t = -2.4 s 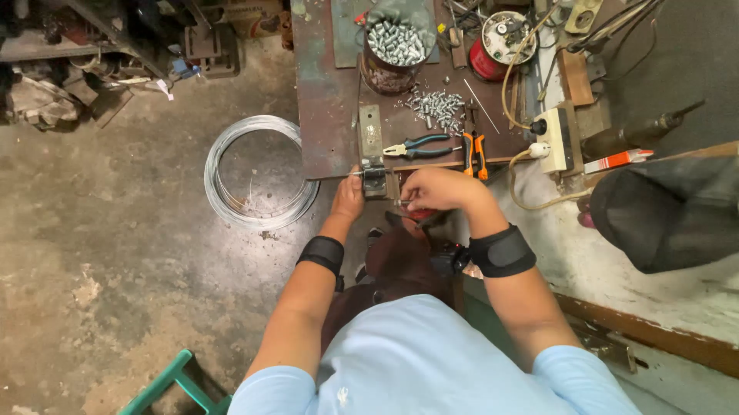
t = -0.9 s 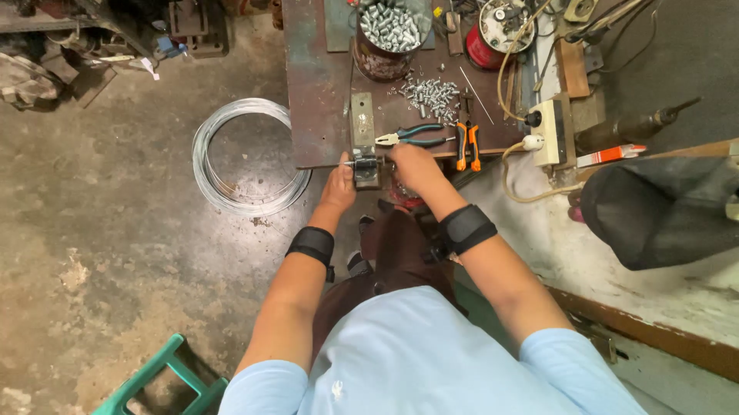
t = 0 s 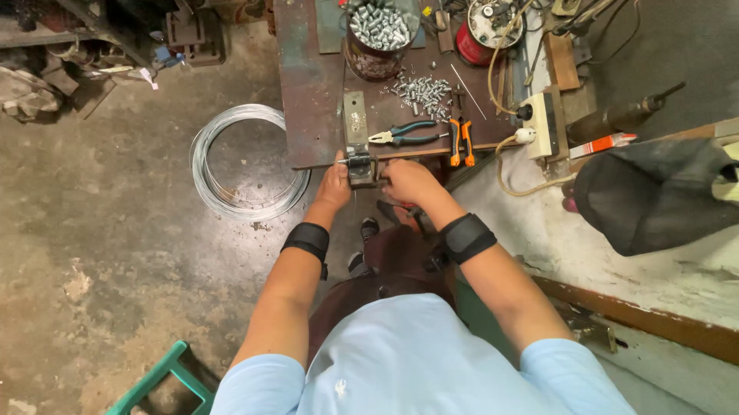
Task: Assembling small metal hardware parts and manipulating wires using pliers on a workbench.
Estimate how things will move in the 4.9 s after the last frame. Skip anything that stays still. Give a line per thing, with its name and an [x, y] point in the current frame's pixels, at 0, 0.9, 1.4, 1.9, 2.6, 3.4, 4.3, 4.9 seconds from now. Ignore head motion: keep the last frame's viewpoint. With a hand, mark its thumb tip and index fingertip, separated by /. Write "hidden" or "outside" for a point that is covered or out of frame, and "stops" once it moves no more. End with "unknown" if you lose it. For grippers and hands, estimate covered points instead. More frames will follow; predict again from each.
metal winding crank: [380, 171] [381, 143] [379, 143] [379, 148] [376, 169] [379, 177] [376, 177] [373, 152]
left hand: [344, 165]/[339, 151] [346, 160]/[341, 148] [346, 169]/[349, 172] [350, 173]/[351, 176] [345, 173]/[346, 168] stops
right hand: [389, 189]/[391, 179] [387, 137]/[382, 115] [393, 151]/[382, 124] [389, 143]/[383, 132] [387, 176]/[388, 175] [392, 195]/[390, 188] [385, 198]/[387, 187] [388, 166]/[377, 143]

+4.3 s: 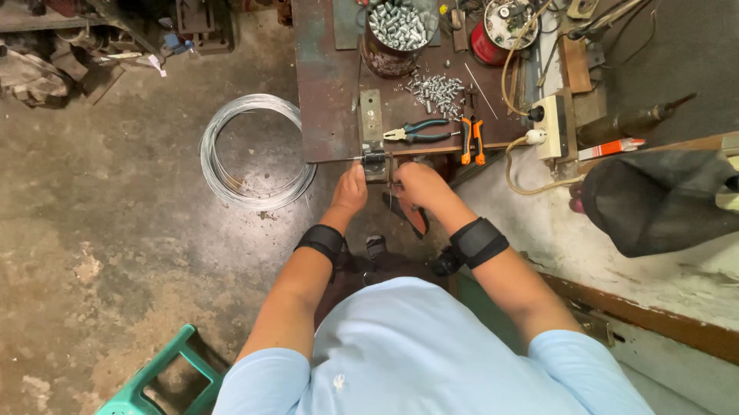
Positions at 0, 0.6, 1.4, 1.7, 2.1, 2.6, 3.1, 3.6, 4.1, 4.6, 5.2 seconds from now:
metal winding crank: [391, 173] [390, 148] [390, 150] [390, 152] [394, 177] [397, 148] [396, 181] [392, 150] [400, 161] [393, 170] [392, 149]
right hand: [400, 194]/[402, 183] [404, 163]/[394, 139] [410, 161]/[396, 132] [401, 171]/[398, 129] [400, 206]/[404, 193] [407, 142]/[407, 132] [406, 201]/[408, 191] [413, 145]/[398, 120] [415, 175]/[411, 166] [404, 185]/[406, 163] [401, 147]/[394, 122]

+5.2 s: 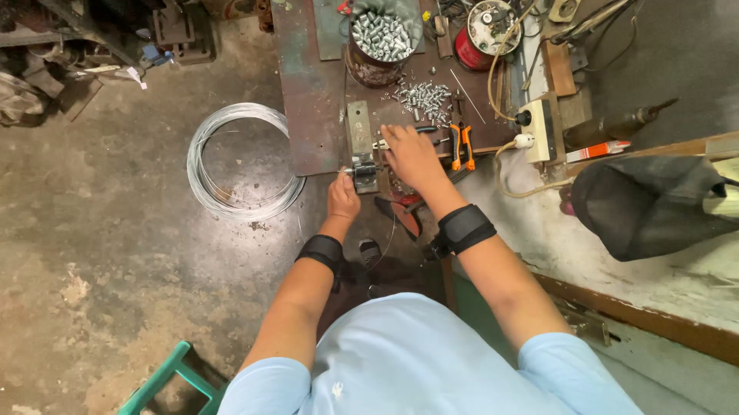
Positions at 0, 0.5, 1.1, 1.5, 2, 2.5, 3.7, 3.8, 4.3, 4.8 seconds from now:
length of wire with coiled end: [348, 171] [348, 174] [349, 170] [351, 167] [351, 165] [349, 166] [355, 155] stops
metal winding crank: [380, 158] [386, 169] [384, 169] [386, 181] [384, 165] [381, 145] [386, 156] [385, 172] [385, 165] [381, 150]
left hand: [347, 176]/[347, 167] [347, 177]/[347, 168] [348, 176]/[347, 166] [349, 171]/[348, 163] [350, 167]/[350, 159] [349, 166]/[351, 166] [355, 154]/[352, 173] stops
right hand: [388, 155]/[381, 131] [402, 180]/[398, 169] [392, 185]/[388, 164] [390, 203]/[391, 192] [399, 173]/[396, 162] [391, 131]/[385, 121] [398, 157]/[398, 155] [401, 197]/[401, 195] [399, 178]/[401, 173] [389, 136]/[385, 128]

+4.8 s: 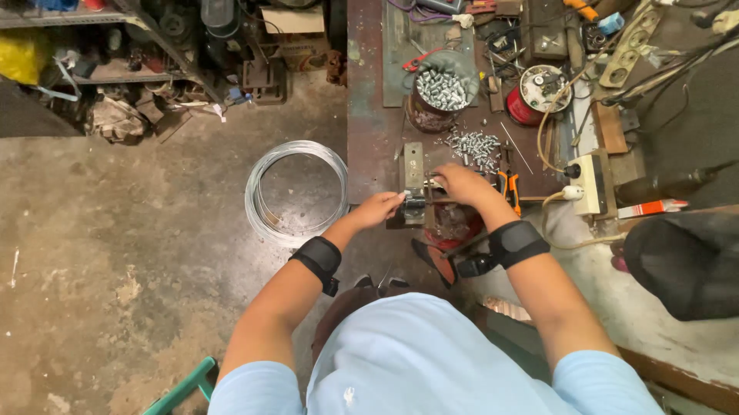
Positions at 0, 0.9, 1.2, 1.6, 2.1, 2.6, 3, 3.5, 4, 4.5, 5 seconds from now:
orange-handled cutters: [508, 182] [508, 182] [508, 182] [508, 182] [509, 176] [507, 170] [477, 186] [474, 202] [472, 203] [469, 206] [467, 210]
length of wire with coiled end: [402, 196] [336, 189] [346, 185] [371, 202] [376, 201] [340, 192] [355, 167] [371, 158] stops
metal winding crank: [428, 190] [436, 209] [433, 210] [433, 210] [433, 210] [433, 210] [433, 210] [433, 210] [433, 210] hidden hidden
left hand: [403, 196]/[395, 211] [343, 189]/[344, 187] [356, 184]/[341, 179] [379, 209]/[369, 202] [377, 208]/[376, 198] [390, 197]/[392, 185] [398, 179]/[403, 172] [417, 178]/[419, 174] [422, 181]/[421, 177] [416, 183]/[418, 180] [412, 183]/[418, 180]
right hand: [437, 178]/[434, 171] [442, 222]/[441, 203] [460, 206]/[465, 196] [483, 198]/[512, 180] [499, 194]/[524, 188] [516, 183]/[503, 183] [486, 199]/[471, 198] [482, 214]/[472, 212] [479, 215]/[473, 222] stops

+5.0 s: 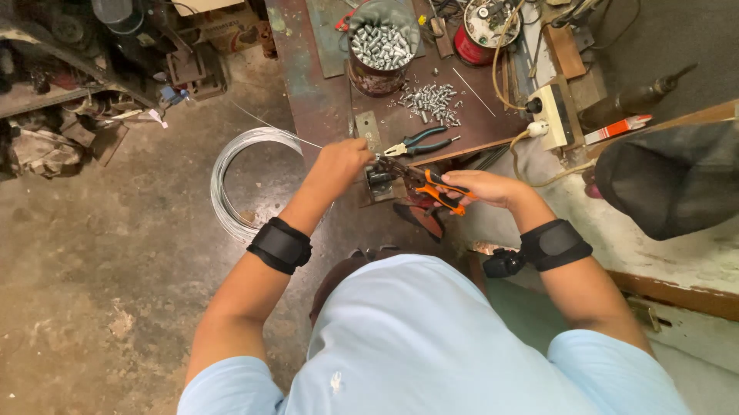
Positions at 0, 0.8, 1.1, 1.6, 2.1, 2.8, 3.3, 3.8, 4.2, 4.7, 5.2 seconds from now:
length of wire with coiled end: [312, 144] [310, 163] [312, 161] [311, 164] [312, 165] [312, 163] [312, 162] [312, 166] [321, 157] stops
left hand: [366, 162]/[371, 158] [374, 157]/[372, 154] [374, 158]/[372, 156] [374, 158]/[371, 156] [374, 163]/[371, 160] [374, 162]/[371, 159] [374, 162]/[371, 159] [377, 160]/[374, 158] [389, 146]/[387, 144] stops
right hand: [446, 177]/[435, 184] [440, 181]/[442, 195] [435, 179]/[430, 192] [441, 180]/[436, 193] [439, 184]/[433, 197] [434, 185]/[435, 201] [437, 184]/[438, 200] [425, 192]/[424, 195] [419, 188]/[430, 189] stops

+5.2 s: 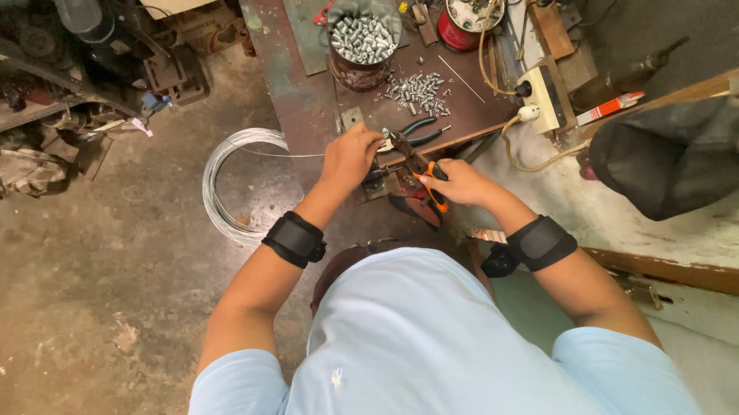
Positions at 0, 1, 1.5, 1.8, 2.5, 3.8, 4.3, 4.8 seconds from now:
orange-handled cutters: [420, 167] [423, 178] [422, 180] [424, 180] [422, 174] [438, 158] [431, 154] [415, 168]
length of wire with coiled end: [314, 154] [317, 163] [319, 162] [320, 165] [322, 156] [261, 119] [281, 93] [279, 102]
left hand: [382, 142]/[380, 138] [385, 155]/[382, 151] [386, 160]/[382, 155] [386, 158]/[383, 154] [386, 150]/[387, 144] [326, 117]/[332, 95] [353, 125]/[356, 104] [368, 156]/[377, 137]
right hand: [422, 180]/[431, 180] [426, 187]/[428, 191] [427, 189]/[429, 196] [428, 189]/[428, 200] [416, 192]/[432, 200] [437, 170]/[447, 167] [430, 167]/[437, 158] [412, 179]/[417, 172]

